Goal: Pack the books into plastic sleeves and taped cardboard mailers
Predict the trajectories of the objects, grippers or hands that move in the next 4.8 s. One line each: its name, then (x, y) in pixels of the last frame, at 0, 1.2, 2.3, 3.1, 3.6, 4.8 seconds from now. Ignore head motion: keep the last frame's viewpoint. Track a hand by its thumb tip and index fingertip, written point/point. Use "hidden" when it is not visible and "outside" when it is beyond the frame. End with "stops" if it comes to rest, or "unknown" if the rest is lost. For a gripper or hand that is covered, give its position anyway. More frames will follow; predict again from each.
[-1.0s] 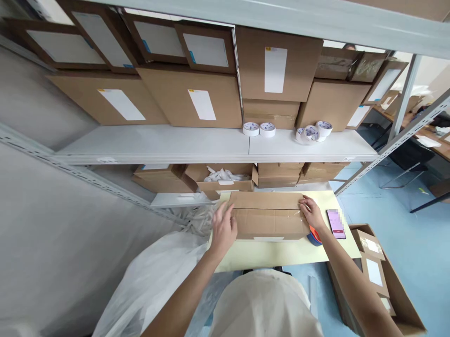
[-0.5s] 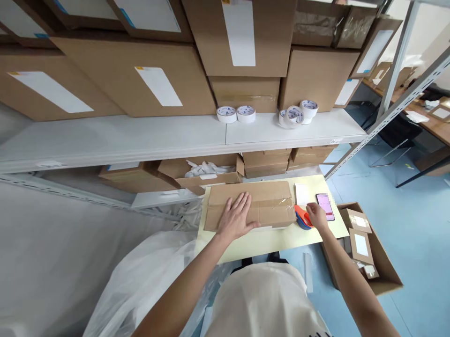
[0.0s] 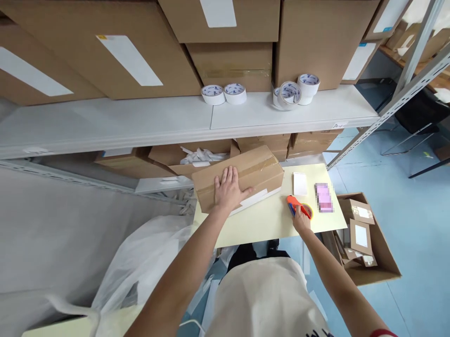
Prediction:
long brown cardboard box: (238, 180) (244, 214) (248, 206) (251, 196) (220, 194) (220, 193)
orange and blue tape dispenser: (299, 207) (251, 194) (264, 195) (310, 191) (280, 176) (298, 186)
left hand: (249, 185)/(235, 168) (232, 186)/(230, 189) (213, 193)/(208, 179) (234, 215)/(227, 176) (256, 207)/(239, 176) (280, 199)/(268, 173)
right hand: (295, 217)/(295, 206) (250, 182)/(256, 187) (258, 184)/(268, 189) (307, 180)/(317, 190) (273, 169)/(282, 176) (296, 185)/(300, 186)

